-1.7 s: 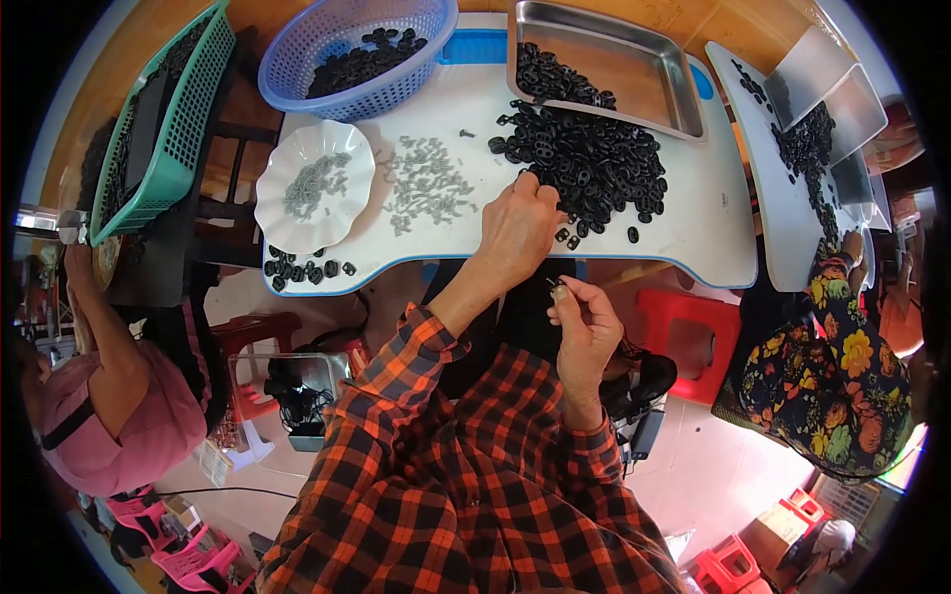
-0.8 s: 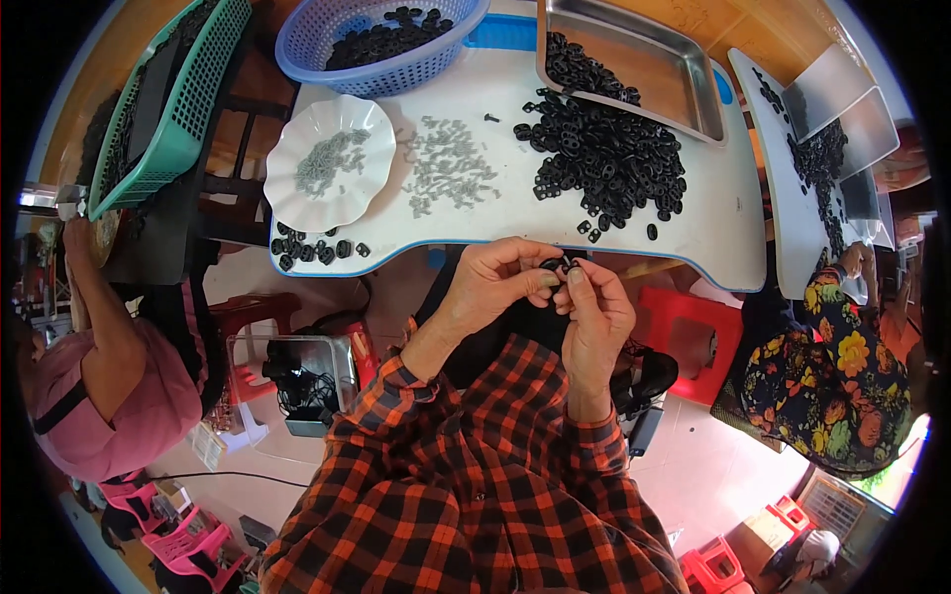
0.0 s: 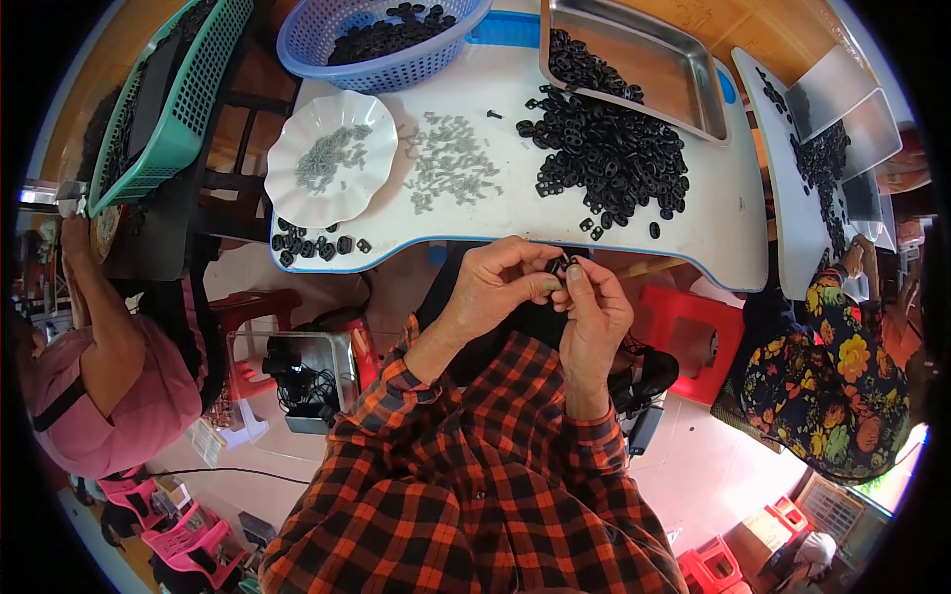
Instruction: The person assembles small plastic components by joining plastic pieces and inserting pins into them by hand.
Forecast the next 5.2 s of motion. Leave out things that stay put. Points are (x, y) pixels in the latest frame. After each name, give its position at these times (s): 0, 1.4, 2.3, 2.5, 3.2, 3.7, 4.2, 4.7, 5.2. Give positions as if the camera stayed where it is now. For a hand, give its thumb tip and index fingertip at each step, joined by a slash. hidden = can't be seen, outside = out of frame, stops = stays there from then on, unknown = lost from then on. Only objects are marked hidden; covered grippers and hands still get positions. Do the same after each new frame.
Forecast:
black oval plastic housing: (554, 266) (541, 259) (541, 265) (541, 266) (546, 269) (547, 270) (546, 274) (543, 280) (537, 299)
left hand: (551, 279)/(557, 256) (538, 269)/(546, 248) (539, 280)/(551, 251) (541, 280)/(551, 251) (543, 284)/(555, 254) (542, 284)/(551, 260) (541, 286)/(551, 264) (540, 295)/(550, 274) (534, 311)/(543, 294)
right hand: (579, 270)/(576, 260) (568, 279)/(571, 269) (561, 282)/(563, 268) (561, 282)/(564, 269) (560, 281)/(561, 268) (559, 278)/(560, 268) (561, 278)/(555, 273) (554, 284)/(553, 284) (544, 301)/(551, 301)

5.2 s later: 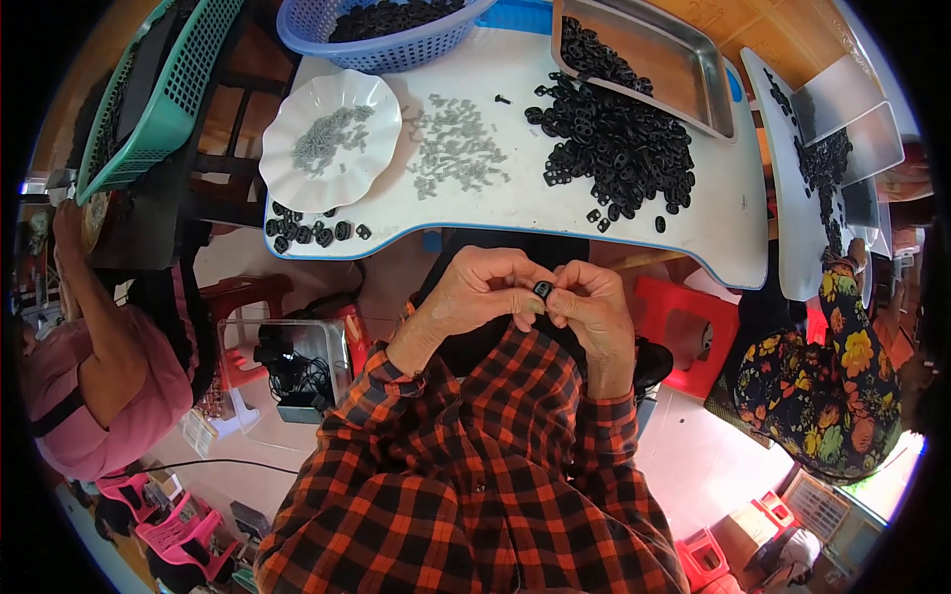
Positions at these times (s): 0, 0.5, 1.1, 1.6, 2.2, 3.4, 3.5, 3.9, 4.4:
black oval plastic housing: (542, 290) (542, 294) (531, 277) (401, 30) hidden hidden hidden hidden hidden
small black plastic insert: hidden hidden hidden hidden hidden (575, 238) (576, 241) (557, 255) (542, 262)
left hand: (540, 303)/(549, 285) (539, 310)/(549, 288) (531, 291)/(543, 265) (419, 43)/(408, 29) (579, 214)/(585, 204) (563, 235)/(568, 238) (561, 244)/(566, 246) (548, 254)/(550, 259) (487, 211)/(486, 194)
right hand: (550, 292)/(556, 292) (549, 296)/(550, 295) (548, 280)/(544, 282) (541, 289)/(541, 291) (544, 283)/(544, 283) (578, 251)/(580, 238) (581, 251)/(584, 238) (564, 260)/(564, 248) (549, 267)/(546, 254)

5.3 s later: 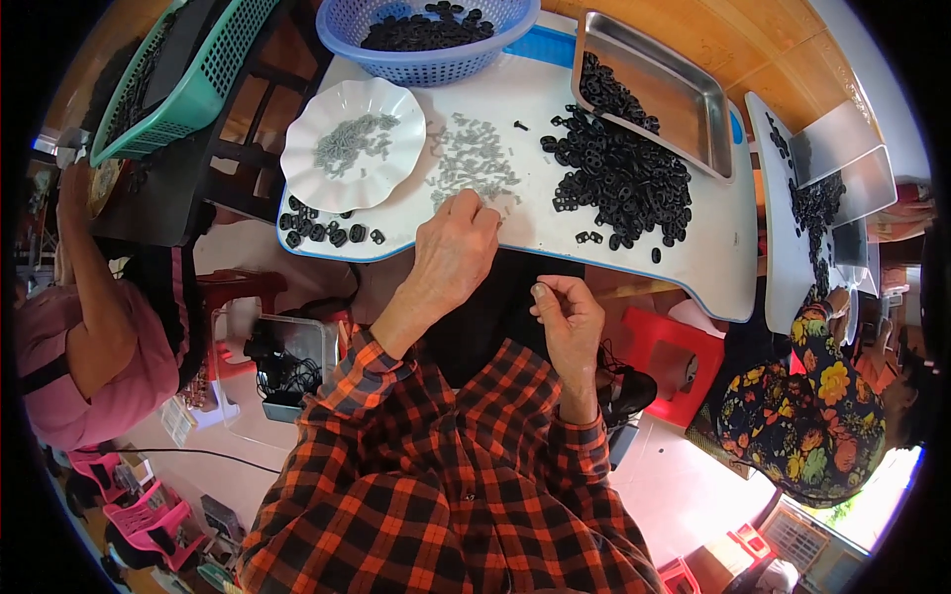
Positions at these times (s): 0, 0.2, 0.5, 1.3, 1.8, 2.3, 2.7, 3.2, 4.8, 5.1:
small black plastic insert: (536, 282) (535, 282) (539, 282) (540, 283) (568, 268) (569, 275) (568, 277) stops
left hand: (492, 227)/(493, 219) (495, 223)/(496, 215) (501, 221)/(503, 213) (508, 226)/(510, 213) (551, 262)/(547, 259) (558, 277)/(564, 279) (553, 265)/(561, 275) unknown
right hand: (540, 287)/(542, 279) (540, 286)/(541, 280) (543, 286)/(544, 279) (544, 287)/(545, 280) (573, 279)/(574, 273) (571, 283)/(575, 278) (579, 287)/(575, 274) (574, 289)/(575, 275) stops

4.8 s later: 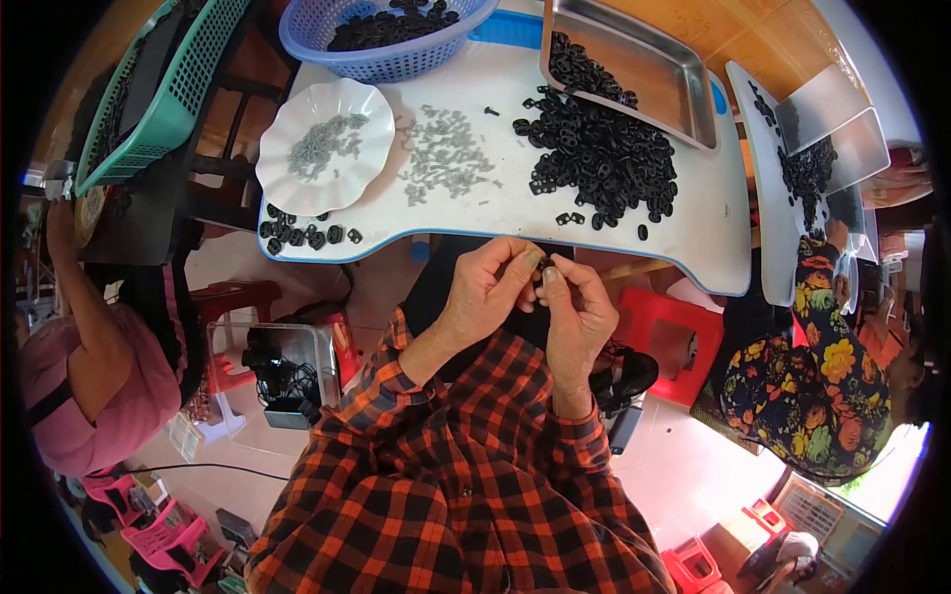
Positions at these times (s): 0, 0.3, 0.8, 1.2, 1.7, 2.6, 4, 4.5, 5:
small black plastic insert: (545, 264) (544, 264) (553, 263) (566, 265) (571, 264) hidden (567, 268) stops
small grey pin: (541, 258) (540, 260) (547, 260) (560, 261) (565, 261) hidden (561, 263) hidden hidden
black oval plastic housing: hidden hidden hidden hidden hidden (557, 205) (552, 269) (548, 268) (546, 263)
left hand: (531, 257)/(539, 263) (532, 257)/(536, 264) (538, 257)/(542, 261) (550, 200)/(544, 194) (551, 189)/(551, 179) (550, 209)/(553, 197) (540, 262)/(553, 264) (546, 278)/(555, 256) (544, 273)/(551, 249)
right hand: (554, 272)/(554, 259) (554, 275)/(554, 262) (555, 272)/(557, 263) (569, 271)/(570, 264) (573, 272)/(573, 265) unknown

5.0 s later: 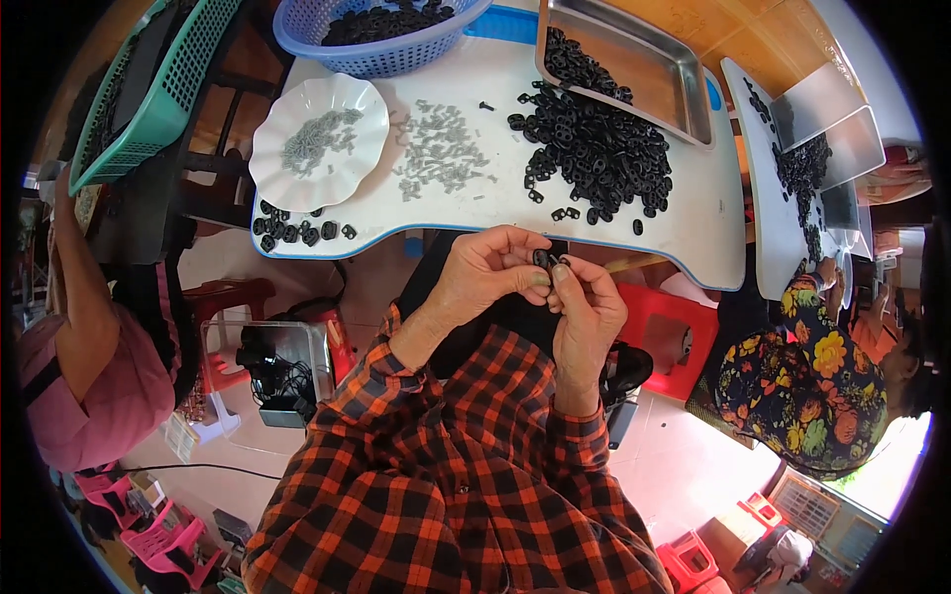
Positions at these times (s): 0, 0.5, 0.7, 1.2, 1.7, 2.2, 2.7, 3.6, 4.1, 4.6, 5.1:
black oval plastic housing: (542, 258) (537, 254) (537, 254) (537, 258) (537, 257) (540, 264) (541, 268) (546, 275) (546, 274) (543, 276) (539, 278)
left hand: (540, 268)/(547, 244) (534, 267)/(548, 241) (534, 267)/(547, 242) (535, 269)/(548, 244) (532, 268)/(546, 245) (533, 277)/(547, 251) (537, 282)/(546, 257) (543, 288)/(551, 267) (544, 287)/(553, 264) (541, 290)/(549, 267) (536, 293)/(543, 269)
right hand: (564, 270)/(565, 261) (560, 274)/(560, 263) (560, 275)/(560, 263) (556, 275)/(558, 263) (553, 273)/(554, 263) (554, 276)/(553, 267) (553, 278)/(554, 269) (560, 282)/(560, 273) (561, 281)/(559, 272) (557, 279)/(554, 274) (550, 280)/(549, 277)

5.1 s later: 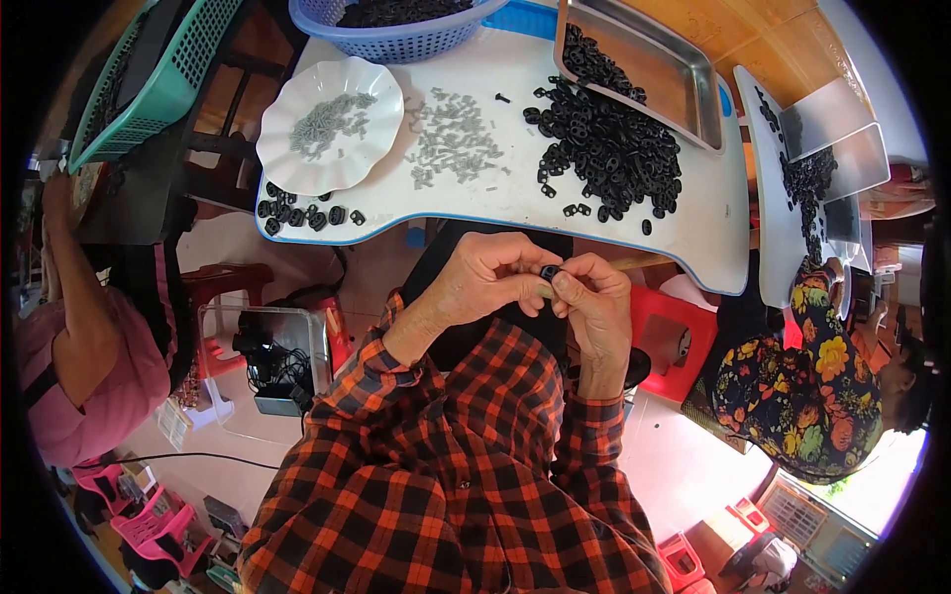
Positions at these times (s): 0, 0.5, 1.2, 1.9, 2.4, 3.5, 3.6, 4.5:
black oval plastic housing: (550, 273) (548, 275) (552, 297) (527, 219) hidden hidden hidden hidden
left hand: (547, 287)/(555, 264) (545, 288)/(554, 269) (551, 313)/(559, 291) (529, 237)/(533, 212) (444, 44)/(432, 32) (532, 281)/(533, 282) (536, 286)/(536, 288) (517, 266)/(519, 263)
right hand: (561, 276)/(560, 272) (560, 277)/(562, 276) (558, 302)/(565, 299) (561, 275)/(552, 278) (544, 281)/(538, 282) (547, 280)/(545, 271) (549, 282)/(545, 272) (568, 191)/(572, 186)

